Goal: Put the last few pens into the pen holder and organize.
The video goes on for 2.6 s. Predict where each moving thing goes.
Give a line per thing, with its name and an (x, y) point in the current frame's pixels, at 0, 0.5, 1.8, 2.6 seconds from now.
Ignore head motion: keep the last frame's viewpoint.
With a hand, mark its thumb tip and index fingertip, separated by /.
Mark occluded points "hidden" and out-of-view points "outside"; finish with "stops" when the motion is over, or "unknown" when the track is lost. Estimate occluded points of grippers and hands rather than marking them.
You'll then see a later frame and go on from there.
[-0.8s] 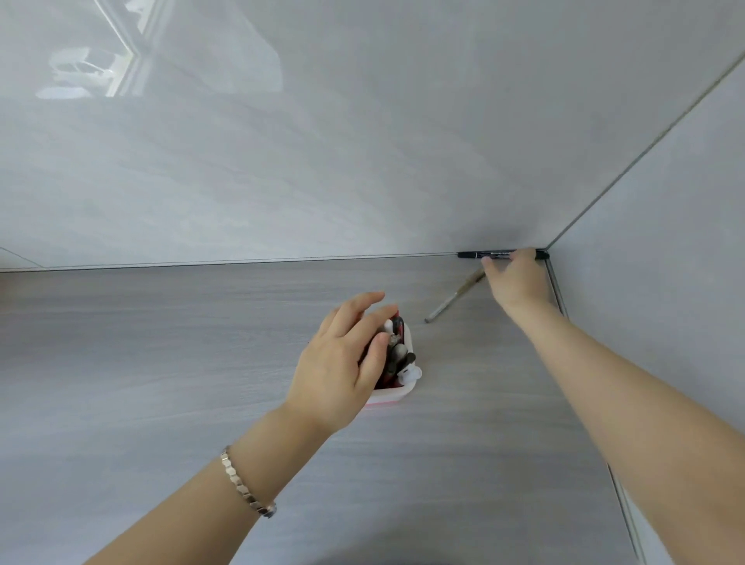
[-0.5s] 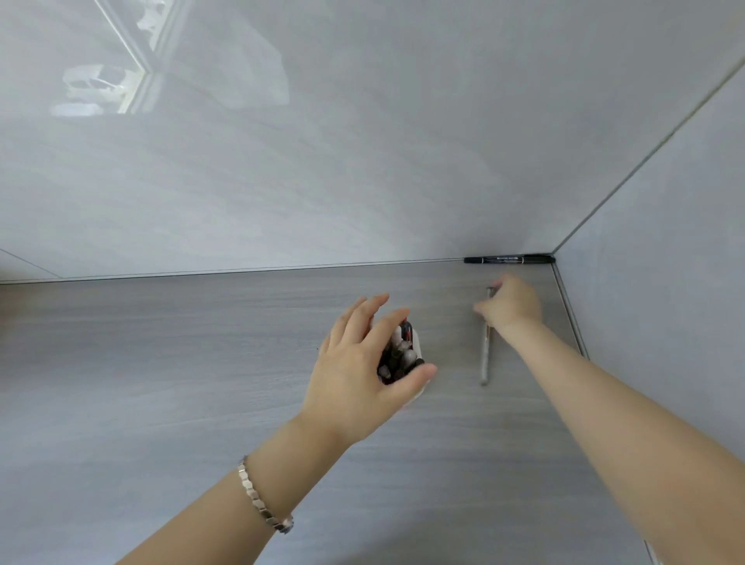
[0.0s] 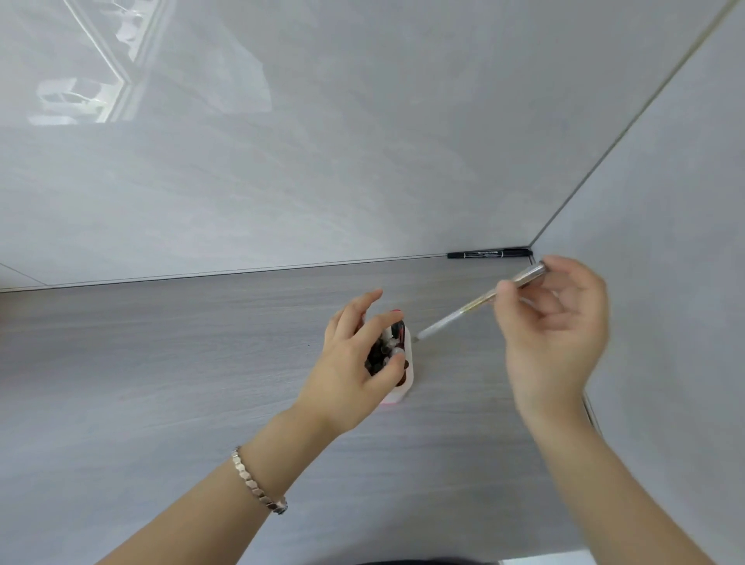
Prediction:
silver and clear pen: (480, 302) (404, 349) hidden hidden
black marker: (489, 253) (489, 253) (396, 362) hidden
left hand: (403, 354)/(407, 315) (411, 411)/(380, 298) (395, 399)/(377, 300) (355, 385)/(306, 291)
right hand: (499, 282)/(546, 263) (453, 308)/(444, 293) (398, 334)/(393, 335) (407, 358)/(394, 352)

